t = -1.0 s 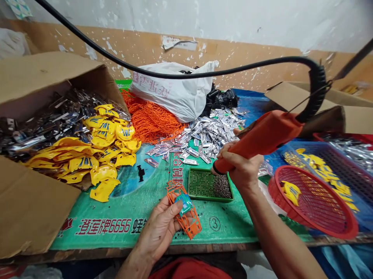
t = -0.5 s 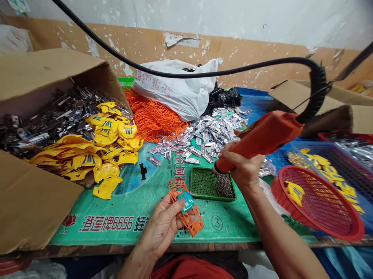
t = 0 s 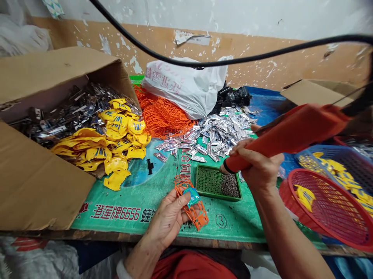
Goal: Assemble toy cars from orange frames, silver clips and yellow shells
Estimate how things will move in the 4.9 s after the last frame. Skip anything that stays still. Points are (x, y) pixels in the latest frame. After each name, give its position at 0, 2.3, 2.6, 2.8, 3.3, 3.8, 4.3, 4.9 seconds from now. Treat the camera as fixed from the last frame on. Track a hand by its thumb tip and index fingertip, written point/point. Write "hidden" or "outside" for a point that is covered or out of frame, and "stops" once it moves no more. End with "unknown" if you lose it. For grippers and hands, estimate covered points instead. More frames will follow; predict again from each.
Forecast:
orange electric screwdriver: (281, 139) (260, 177) (280, 117) (284, 84) stops
orange car frame with teal insert: (192, 203) (188, 201) (180, 198) (176, 203) (170, 202) (173, 205) (170, 208) (175, 195)
silver clip: hidden hidden hidden hidden hidden (178, 190) (178, 194) (184, 200)
left hand: (193, 194)/(190, 189) (186, 190)/(189, 186) (177, 191)/(179, 184) (178, 192)/(176, 182) (168, 188)/(170, 182) (159, 180)/(175, 182) (181, 205)/(178, 185) (181, 209)/(185, 187)
right hand: (241, 149)/(247, 140) (245, 178)/(253, 137) (239, 139)/(294, 111) (209, 150)/(217, 136) (191, 157)/(190, 151) (175, 188)/(179, 181) (178, 193)/(180, 185) (188, 199)/(185, 198)

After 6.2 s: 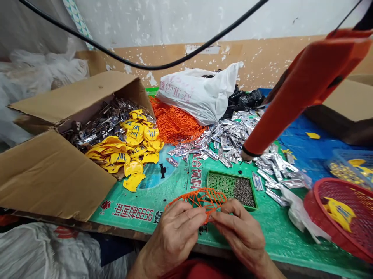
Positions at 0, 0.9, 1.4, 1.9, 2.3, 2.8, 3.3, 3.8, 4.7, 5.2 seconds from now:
left hand: (193, 224)/(215, 214) (196, 223)/(212, 217) (197, 224)/(209, 219) (198, 224)/(211, 218) (198, 223)/(211, 221) (192, 217)/(194, 215) (186, 218)/(194, 222) (184, 217)/(194, 221) (187, 215)/(194, 215) (186, 218)/(187, 205)

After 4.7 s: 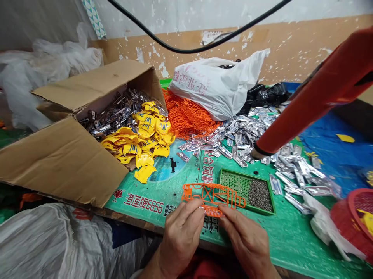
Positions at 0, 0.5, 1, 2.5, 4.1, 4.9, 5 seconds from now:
orange electric screwdriver: (315, 101) (315, 101) (315, 101) (315, 101) (315, 101) (315, 101) outside
orange car frame with teal insert: (213, 198) (210, 199) (210, 200) (216, 215) (203, 209) (198, 219) (199, 218)
silver clip: (212, 211) (212, 215) (213, 216) (218, 236) hidden (202, 210) (203, 208)
left hand: (200, 212)/(208, 214) (199, 215)/(201, 203) (200, 214)/(210, 218) (207, 235)/(218, 234) (201, 230)/(204, 234) (206, 201)/(201, 215) (206, 200)/(203, 213)
right hand: (224, 218)/(216, 210) (223, 221)/(217, 213) (222, 222)/(216, 216) (222, 236)/(218, 230) (206, 224)/(208, 236) (327, 118)/(352, 94) (300, 113)/(315, 98)

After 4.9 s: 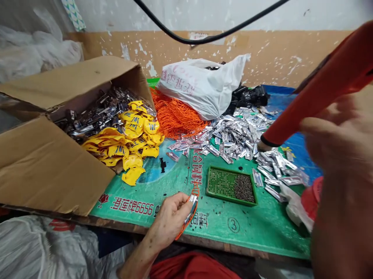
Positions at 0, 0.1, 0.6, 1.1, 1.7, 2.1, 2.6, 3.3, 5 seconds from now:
orange electric screwdriver: (318, 95) (324, 77) (301, 129) (290, 139) (288, 140) (287, 140) (285, 160) (269, 162) (323, 138)
orange car frame with teal insert: (188, 217) (189, 215) (192, 216) (195, 217) (196, 216) (199, 214) (198, 209) (197, 212) (197, 208)
silver clip: (191, 208) (193, 206) (197, 205) (199, 205) (200, 204) (202, 206) (201, 206) (200, 206) (198, 200)
left hand: (195, 199)/(191, 213) (196, 198)/(192, 211) (201, 197)/(200, 208) (202, 198)/(199, 209) (205, 198)/(202, 207) (208, 199)/(206, 209) (207, 199)/(203, 208) (205, 197)/(202, 206) (203, 198)/(204, 201)
right hand: (295, 117)/(313, 96) (273, 113)/(285, 99) (243, 149)/(253, 152) (242, 153)/(248, 155) (240, 155)/(248, 158) (240, 155)/(247, 158) (243, 167)/(264, 130) (221, 178)/(238, 143) (252, 155)/(259, 153)

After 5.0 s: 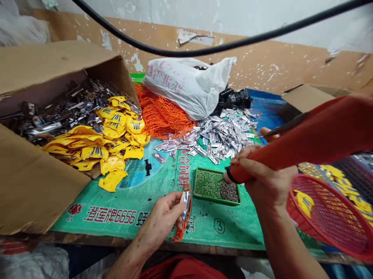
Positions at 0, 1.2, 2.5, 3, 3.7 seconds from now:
orange electric screwdriver: (300, 141) (274, 147) (249, 170) (246, 164) (255, 176)
silver clip: (185, 204) (185, 200) (190, 199) stops
left hand: (189, 202)/(190, 204) (189, 200)/(188, 193) (192, 199)/(194, 190) (193, 197)/(195, 190) (193, 198)/(196, 196)
right hand: (238, 157)/(244, 155) (227, 161)/(235, 161) (210, 187)/(225, 142) (204, 186)/(214, 157) (194, 198)/(207, 201)

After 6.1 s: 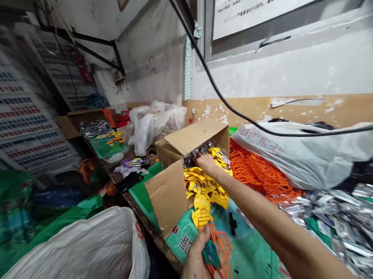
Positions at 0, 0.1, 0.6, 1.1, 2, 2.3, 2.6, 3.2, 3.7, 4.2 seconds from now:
orange car frame with teal insert: hidden (212, 245) (206, 235) outside outside outside outside outside outside outside
silver clip: hidden hidden (213, 182) outside outside outside outside outside outside outside
right hand: (192, 164)/(192, 159) (191, 164)/(192, 159) (219, 179)/(221, 181) outside outside outside outside outside outside outside

